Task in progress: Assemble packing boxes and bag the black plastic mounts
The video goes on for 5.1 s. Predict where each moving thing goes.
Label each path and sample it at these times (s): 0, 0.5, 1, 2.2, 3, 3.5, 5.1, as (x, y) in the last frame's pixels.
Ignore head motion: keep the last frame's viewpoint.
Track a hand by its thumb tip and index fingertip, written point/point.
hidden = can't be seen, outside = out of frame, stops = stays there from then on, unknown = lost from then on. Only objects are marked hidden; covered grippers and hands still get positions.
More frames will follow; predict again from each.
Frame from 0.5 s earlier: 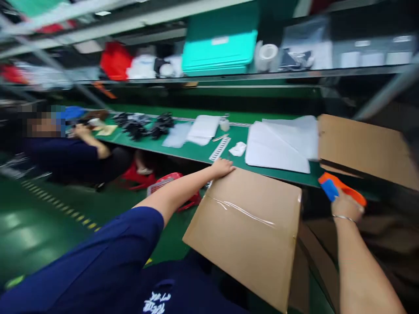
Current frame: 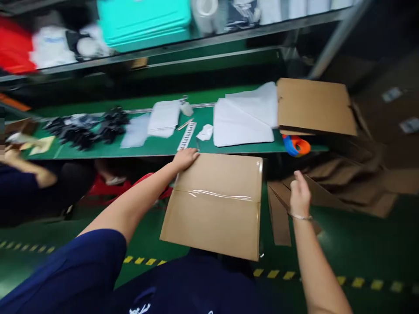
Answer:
cardboard box: (215, 202) (218, 200) (229, 209) (222, 204) (221, 202) (207, 202) (193, 252)
left hand: (200, 153)/(199, 155) (205, 153)/(205, 155) (263, 161)/(262, 160) (248, 165)/(252, 159) unknown
right hand: (297, 181)/(298, 170) (270, 197)/(261, 191) (254, 265)/(261, 249) (272, 176)/(266, 167) (234, 190)/(237, 175) (184, 157)/(189, 153) unknown

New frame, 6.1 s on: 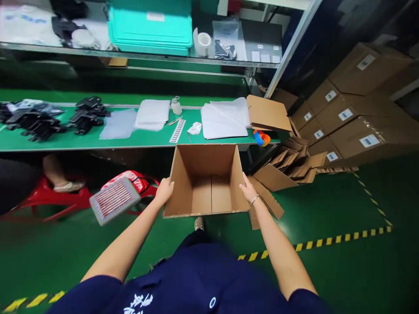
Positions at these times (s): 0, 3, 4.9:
cardboard box: (206, 181) (216, 184) (219, 181)
flat cardboard insert: (268, 113) (219, 192) (213, 200)
left hand: (177, 182)/(177, 179) (183, 186)/(183, 183) (183, 188)/(181, 190)
right hand: (240, 183)/(243, 172) (228, 178)/(229, 175) (218, 192)/(219, 187)

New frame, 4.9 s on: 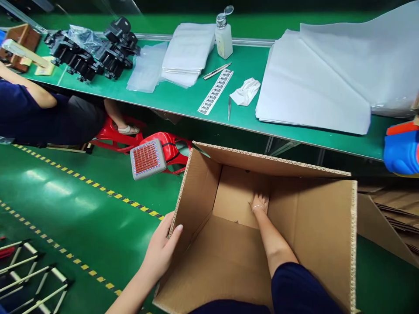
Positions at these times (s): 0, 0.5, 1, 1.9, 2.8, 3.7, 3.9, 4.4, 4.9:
cardboard box: (255, 231) (260, 235) (243, 245) (241, 222) (244, 202) (243, 203) (242, 205) (244, 212) (298, 218)
white foam sheet: (363, 61) (363, 61) (363, 61) (363, 61) (363, 61) (353, 57) (352, 58) (353, 34) (322, 54)
left hand: (181, 225)/(184, 213) (182, 224)/(184, 213) (180, 223)/(187, 208) (186, 209)/(185, 202) (187, 211)/(184, 207) (186, 213)/(184, 209) (185, 213)/(183, 208) (186, 211)/(185, 207) (270, 95)/(267, 89)

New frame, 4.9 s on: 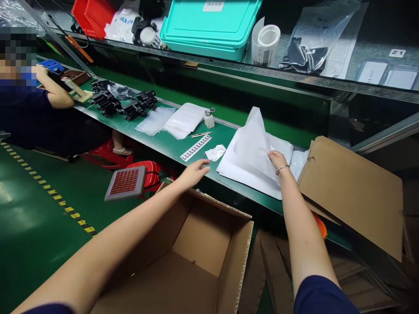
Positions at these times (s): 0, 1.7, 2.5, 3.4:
white foam sheet: (252, 147) (258, 160) stops
left hand: (209, 168)/(210, 163) (213, 163)/(214, 165) (222, 168)/(221, 169) (221, 169)/(222, 171)
right hand: (268, 154)/(267, 156) (221, 172)/(223, 169) (231, 168)/(229, 170) (231, 168)/(229, 169)

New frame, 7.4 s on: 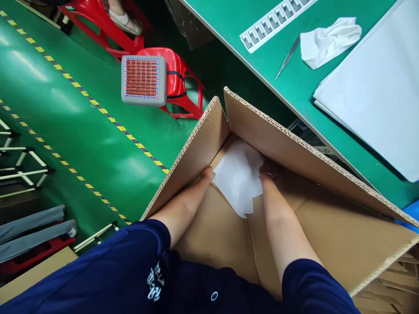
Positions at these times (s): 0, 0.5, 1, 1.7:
cardboard box: (268, 205) (268, 205) (267, 208) (256, 226)
white foam sheet: hidden (236, 177) (249, 169) (236, 175)

